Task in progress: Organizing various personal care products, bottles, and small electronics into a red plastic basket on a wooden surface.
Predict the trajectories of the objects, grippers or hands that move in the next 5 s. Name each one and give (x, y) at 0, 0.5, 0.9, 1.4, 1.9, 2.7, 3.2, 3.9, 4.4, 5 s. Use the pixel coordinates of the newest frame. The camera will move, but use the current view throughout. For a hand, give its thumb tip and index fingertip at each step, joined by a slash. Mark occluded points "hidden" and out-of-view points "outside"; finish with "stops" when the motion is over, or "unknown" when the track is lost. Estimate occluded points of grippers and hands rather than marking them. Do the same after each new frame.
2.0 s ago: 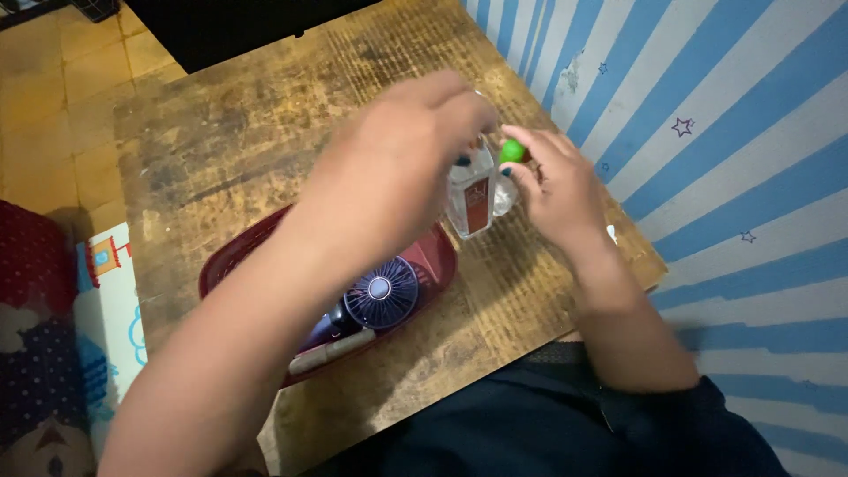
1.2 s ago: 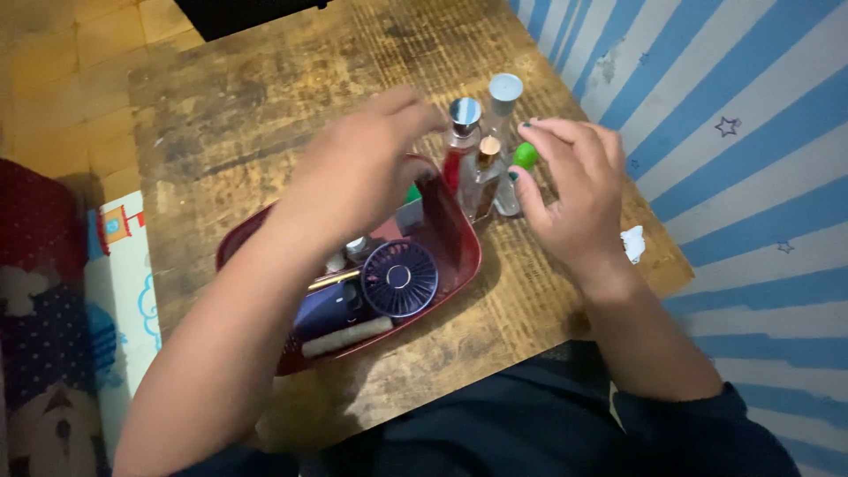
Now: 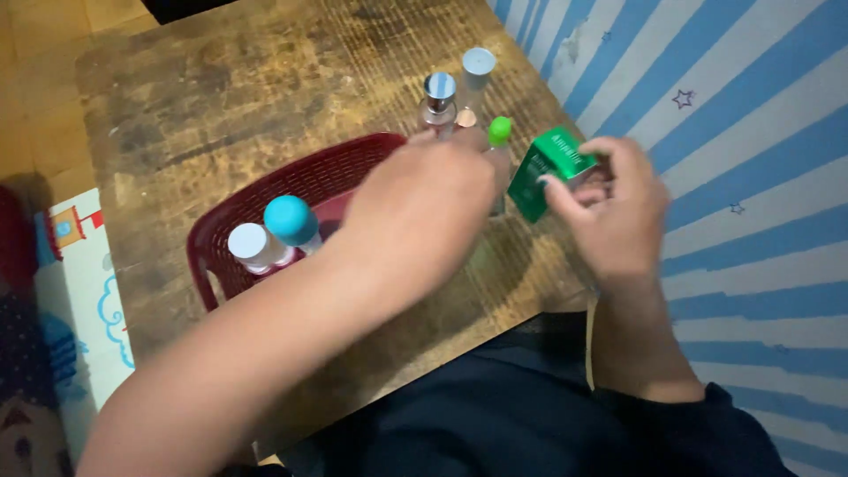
green carton box: (546, 175) (517, 188) (509, 188) stops
roll-on deodorant with turquoise cap: (293, 223) (293, 223) (293, 223) (285, 227) (366, 138) (554, 159) (552, 154) (549, 158) stops
small jar with white lid: (254, 246) (254, 246) (254, 246) (269, 248) (244, 219) hidden hidden hidden hidden hidden
navy blue handheld fan: (357, 267) (357, 267) (357, 267) (357, 267) (357, 267) (357, 267) (357, 267) (357, 267) (337, 279) (353, 248)
left hand: (457, 197)/(485, 187) (464, 191)/(468, 205) (469, 207)/(472, 214) (277, 253)/(257, 241) (242, 236)/(236, 197) (530, 131)/(537, 81) (525, 131)/(526, 133) (290, 236)/(310, 211) (285, 247)/(286, 239) (270, 255)/(273, 255)
right hand: (551, 180)/(577, 157) (511, 199)/(544, 178) (503, 214)/(539, 187) (310, 259)/(279, 205) (374, 180)/(358, 101) (560, 179)/(551, 133) (554, 177)/(556, 127) (488, 197)/(473, 171) (362, 306)/(332, 256) (373, 269)/(345, 230)

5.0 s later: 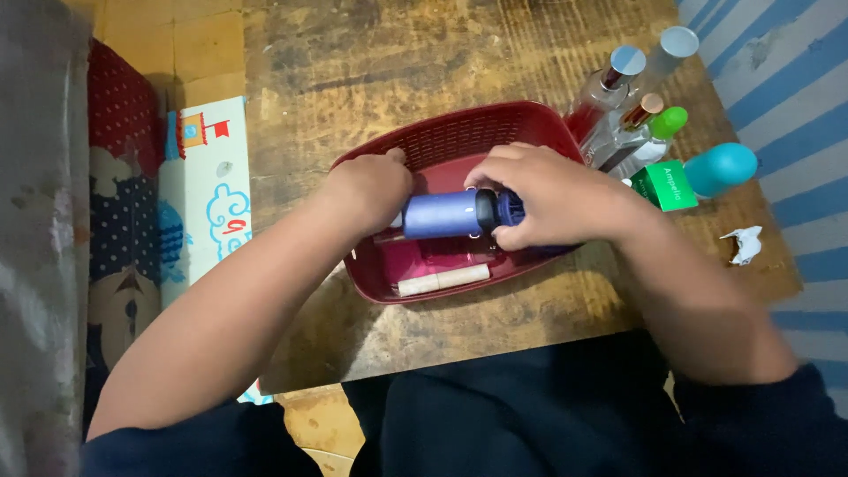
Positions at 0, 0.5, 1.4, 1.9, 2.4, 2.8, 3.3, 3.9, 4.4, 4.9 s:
navy blue handheld fan: (488, 212) (645, 150) (741, 199) (710, 202) stops
pink heart-shaped container: hidden (320, 147) (328, 191) (332, 211) (308, 212) stops
gold-handled makeup brush: (449, 227) (449, 227) (449, 227) (449, 227) (451, 225) (405, 155) (296, 248) (305, 258) (315, 254) (317, 255)
translucent pink phone case: (431, 254) (431, 254) (431, 254) (431, 254) (456, 247) (457, 217) (333, 156) (334, 192) (330, 177) (330, 177)
left hand: (390, 200)/(390, 200) (327, 168)/(325, 93) (362, 189)/(380, 148) (367, 190)/(351, 146) (409, 222)/(413, 224) (354, 199)/(364, 191) (312, 260)/(298, 247) (341, 285)/(316, 286) (325, 277)/(316, 265) (332, 277)/(309, 264)
right hand: (502, 239)/(481, 193) (643, 196)/(675, 96) (740, 164)/(767, 136) (834, 124)/(834, 79) (489, 225)/(485, 213) (519, 188)/(496, 178) (374, 84)/(342, 84) (322, 133)/(305, 148) (391, 160)/(391, 181) (469, 272)/(462, 251)

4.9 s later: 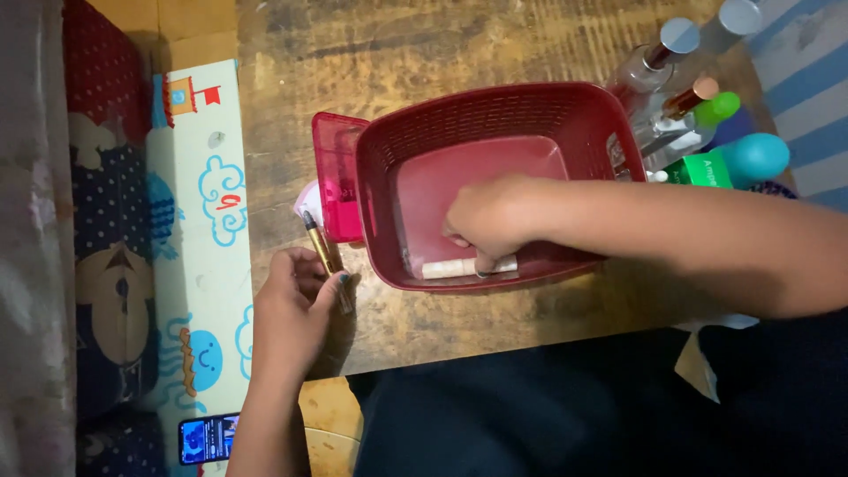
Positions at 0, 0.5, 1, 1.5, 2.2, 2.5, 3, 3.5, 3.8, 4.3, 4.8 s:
green carton box: (698, 172) (698, 172) (698, 172) (698, 172) (698, 172) (698, 172) (698, 172) (698, 172) (698, 172) (743, 189) (808, 214)
roll-on deodorant with turquoise cap: (751, 159) (751, 159) (751, 159) (751, 159) (751, 159) (751, 159) (751, 159) (751, 159) (751, 159) (750, 158) (811, 157)
gold-handled makeup brush: (325, 254) (291, 263) (326, 262) (363, 263) (565, 213) (560, 202) (549, 150) (569, 185) (594, 195) (646, 161) (646, 161)
cream cosmetic tube: (468, 266) (455, 203) (723, 199) (829, 222) (748, 215) (646, 182) (569, 153) (654, 183) stops
left hand: (339, 276)/(314, 260) (307, 285)/(271, 265) (331, 295)/(305, 257) (356, 295)/(350, 257) (558, 216)/(564, 204) (548, 168)/(539, 173) (533, 181)/(540, 187) (548, 203)/(539, 191) (569, 178)/(563, 181) (713, 207)/(720, 189) (744, 221)/outside
right hand: (486, 273)/(479, 249) (485, 233)/(488, 216) (768, 202)/(748, 166) outside/(840, 221) (773, 249)/(745, 206) (627, 206)/(626, 171) (558, 178)/(567, 183) (826, 138)/outside (791, 195)/(798, 141) (759, 193)/(751, 120) (785, 180)/(798, 126)

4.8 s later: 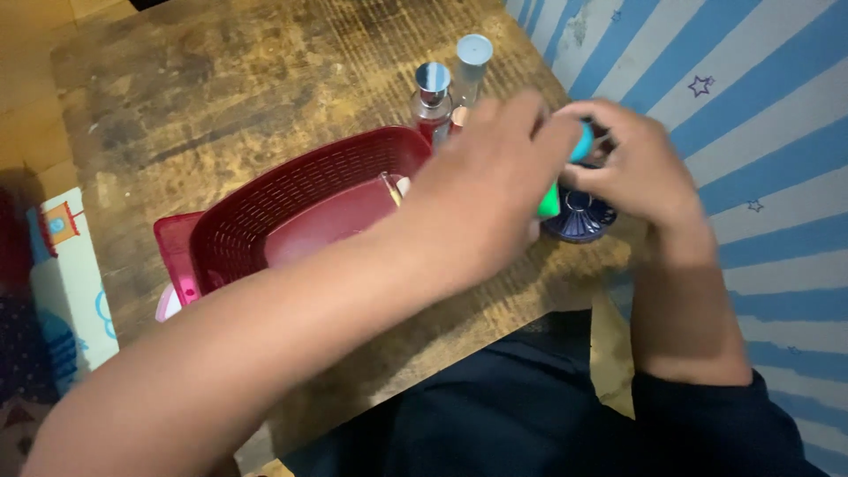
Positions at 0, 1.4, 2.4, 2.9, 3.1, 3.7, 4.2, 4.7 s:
square glass perfume bottle with copper cap: (458, 122) (458, 122) (462, 134) (468, 141) (458, 120) (285, 165) (324, 182) (321, 174)
green carton box: (547, 201) (359, 169) (353, 165) stops
small dropper bottle with white cap: hidden hidden (473, 198) (484, 198) (497, 190) (351, 244) (355, 228) (363, 222)
roll-on deodorant with turquoise cap: (579, 142) (382, 222) stops
left hand: (514, 219)/(561, 144) (367, 192)/(363, 136) (460, 152)/(463, 102) (451, 126)/(450, 126) (444, 66)/(439, 79) (258, 132)/(268, 113) (293, 154)/(312, 141) (311, 171)/(297, 104)
right hand: (564, 166)/(555, 121) (398, 240)/(369, 190) (476, 209)/(471, 189) (497, 199)/(488, 187) (511, 191)/(511, 172) (363, 238)/(354, 230) (359, 231)/(360, 216) (391, 185)/(385, 158)

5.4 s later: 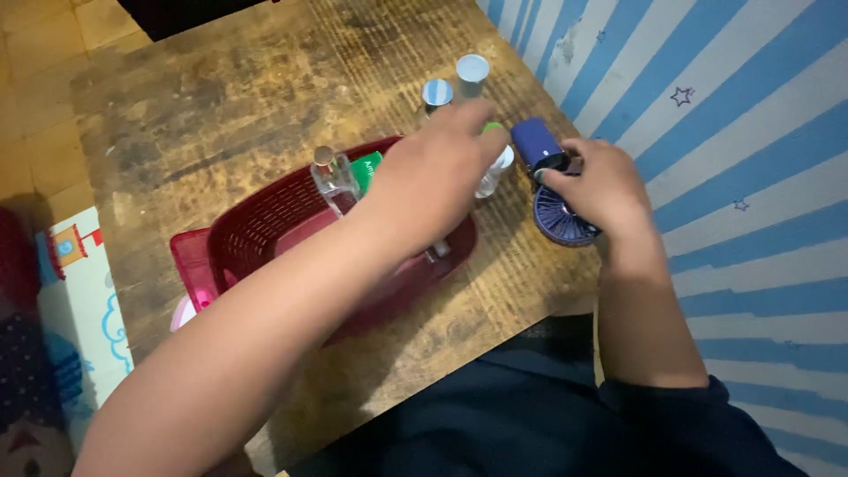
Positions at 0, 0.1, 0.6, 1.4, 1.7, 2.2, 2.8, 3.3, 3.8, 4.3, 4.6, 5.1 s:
small clear bottle with green cap: (490, 152) (502, 136) (502, 157) (304, 212) (312, 206) (302, 206) stops
navy blue handheld fan: (555, 182) (554, 182) (550, 179) (555, 179) (555, 180) (587, 132) (319, 280) (346, 270) (353, 277) (356, 280) (357, 286) (368, 287)
left hand: (470, 161)/(489, 143) (481, 154)/(500, 151) (466, 137)/(487, 136) (286, 210)/(272, 198) (294, 200)/(283, 172) (236, 247)/(212, 199) (278, 331)/(224, 268) (270, 338)/(227, 324) (284, 335)/(245, 327) (265, 308)/(254, 285) (270, 299)/(267, 288) (175, 291)/(174, 269)
right hand: (544, 173)/(563, 146) (535, 183)/(558, 148) (530, 176)/(551, 158) (541, 172)/(557, 152) (537, 171)/(559, 147) (551, 162)/(577, 70) (319, 314)/(282, 265) (363, 273)/(370, 227) (364, 294)/(381, 242) (367, 287)/(347, 236) (372, 279)/(354, 245) (392, 248)/(379, 217)

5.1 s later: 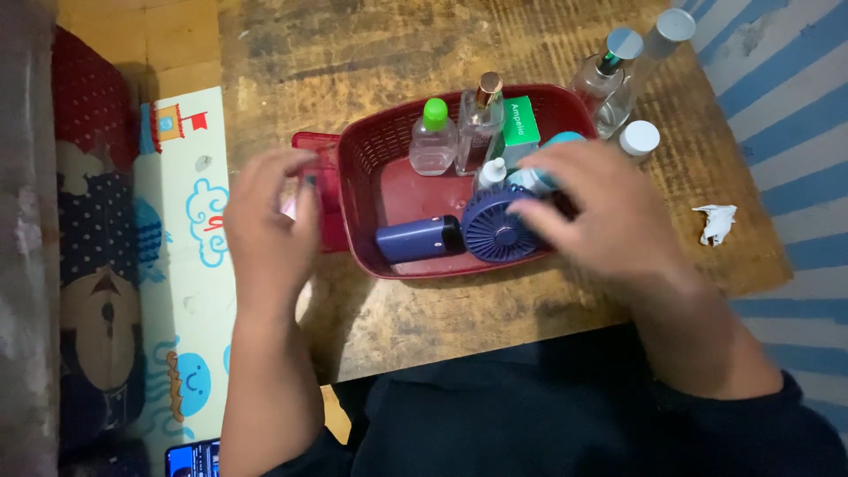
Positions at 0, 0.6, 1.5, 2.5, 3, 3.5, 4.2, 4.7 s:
small jar with white lid: (637, 140) (640, 144) (639, 144) (381, 172) hidden hidden hidden hidden
pink heart-shaped container: (289, 201) (289, 201) (289, 201) (305, 217) (310, 218) (375, 158) (406, 158) (412, 149)
translucent pink phone case: (325, 189) (328, 186) (465, 186) (450, 208) stops
tall clear bottle with silver cap: (645, 69) (645, 69) (645, 69) (645, 69) (645, 69) (645, 69) (645, 69) (665, 67)
left hand: (309, 186)/(316, 164) (303, 191)/(289, 152) (417, 191)/(433, 171) (312, 229)/(297, 179) (327, 241)/(300, 198) (384, 189)/(368, 121) (416, 176)/(395, 148) (346, 117)/(342, 77)
right hand: (530, 203)/(524, 167) (627, 164)/(645, 120) (635, 153)/(645, 120) (410, 177)/(388, 167) (378, 165)/(386, 173) (579, 90)/(576, 34) (658, 119)/(691, 63) (672, 61)/(685, 15)

